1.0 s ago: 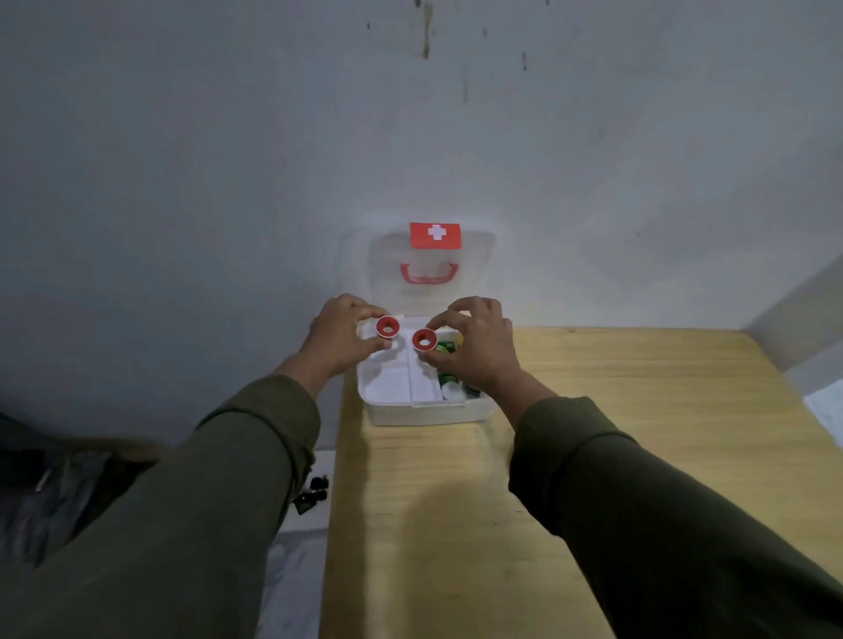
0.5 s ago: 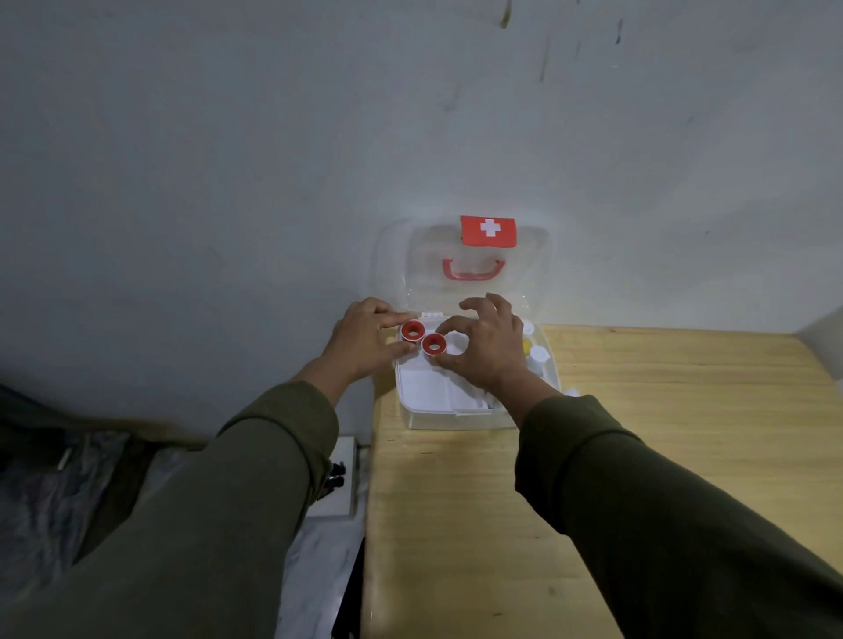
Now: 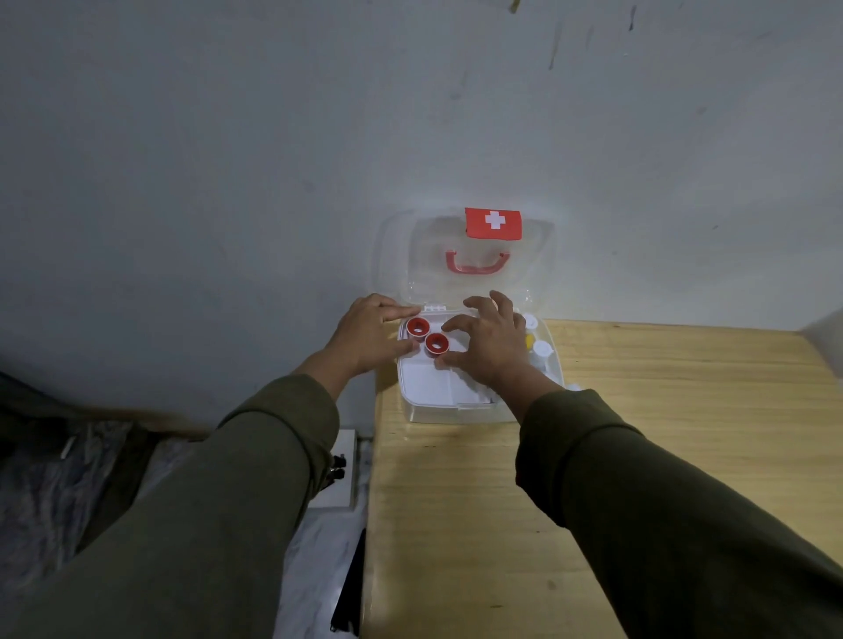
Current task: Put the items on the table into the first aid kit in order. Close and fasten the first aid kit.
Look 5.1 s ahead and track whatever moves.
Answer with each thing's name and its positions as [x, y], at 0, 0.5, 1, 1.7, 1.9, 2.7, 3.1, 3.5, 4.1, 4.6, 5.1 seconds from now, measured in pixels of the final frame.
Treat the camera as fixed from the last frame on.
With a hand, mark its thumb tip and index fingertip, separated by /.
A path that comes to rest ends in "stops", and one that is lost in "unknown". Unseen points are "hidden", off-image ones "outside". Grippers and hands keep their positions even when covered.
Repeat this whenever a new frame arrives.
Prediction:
short white bandage roll: hidden [571, 456] [571, 456] [570, 453] [570, 442] [526, 348] [443, 365] [428, 386] stops
long white bandage roll: hidden [581, 418] [581, 418] [579, 409] [581, 400] [608, 282] [517, 315] [474, 345] [467, 357] stops
clear first aid kit lid with red handle and latch: [477, 257] [477, 257] [477, 257] [477, 257] [477, 257] [477, 257] [477, 257] [477, 257] [477, 257] [477, 257] [465, 274]
left hand: [419, 341]/[415, 306] [457, 330]/[446, 301] [548, 397]/[533, 375] [576, 465]/[555, 447] [574, 452]/[554, 435] [531, 363]/[510, 347] [445, 377]/[435, 352] [422, 391]/[421, 371] [417, 324]/[407, 292] [440, 237]/[422, 195] [441, 271]/[432, 236]
right hand: [432, 352]/[444, 325] [524, 320]/[530, 296] [616, 402]/[613, 374] [585, 429]/[589, 408] [593, 418]/[596, 396] [613, 306]/[613, 295] [514, 334]/[528, 333] [470, 360]/[490, 359] [492, 318]/[520, 302] [461, 252]/[490, 187] [476, 304]/[507, 233]

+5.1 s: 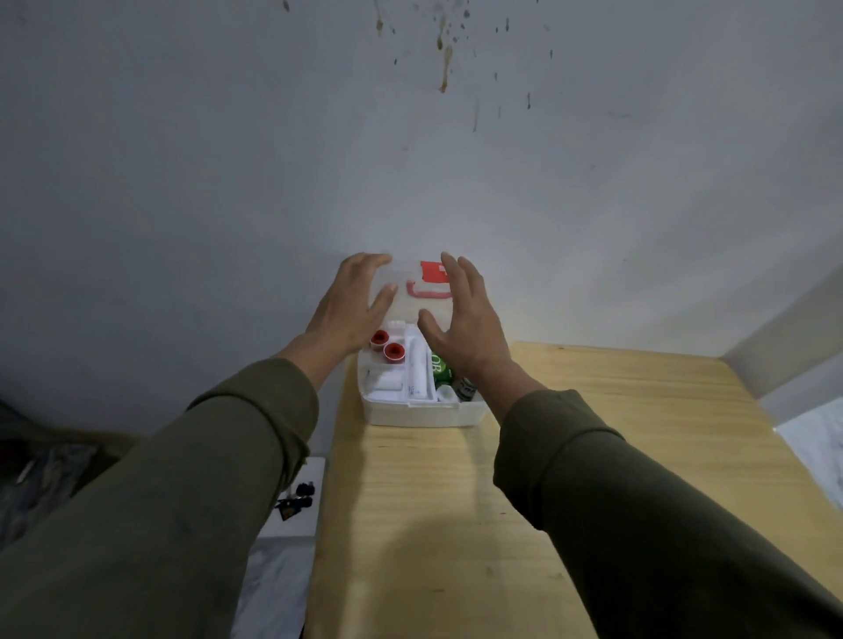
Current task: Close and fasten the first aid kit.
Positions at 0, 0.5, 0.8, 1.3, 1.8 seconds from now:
clear first aid kit lid with red handle and latch: [419, 290] [432, 353] [430, 360] [427, 349] [426, 335]
left hand: [392, 281]/[387, 254] [397, 371]/[396, 349] [403, 392]/[392, 359] [409, 391]/[398, 330] [399, 366]/[396, 309]
right hand: [420, 307]/[445, 251] [426, 443]/[441, 381] [435, 440]/[444, 390] [433, 392]/[443, 342] [424, 375]/[435, 314]

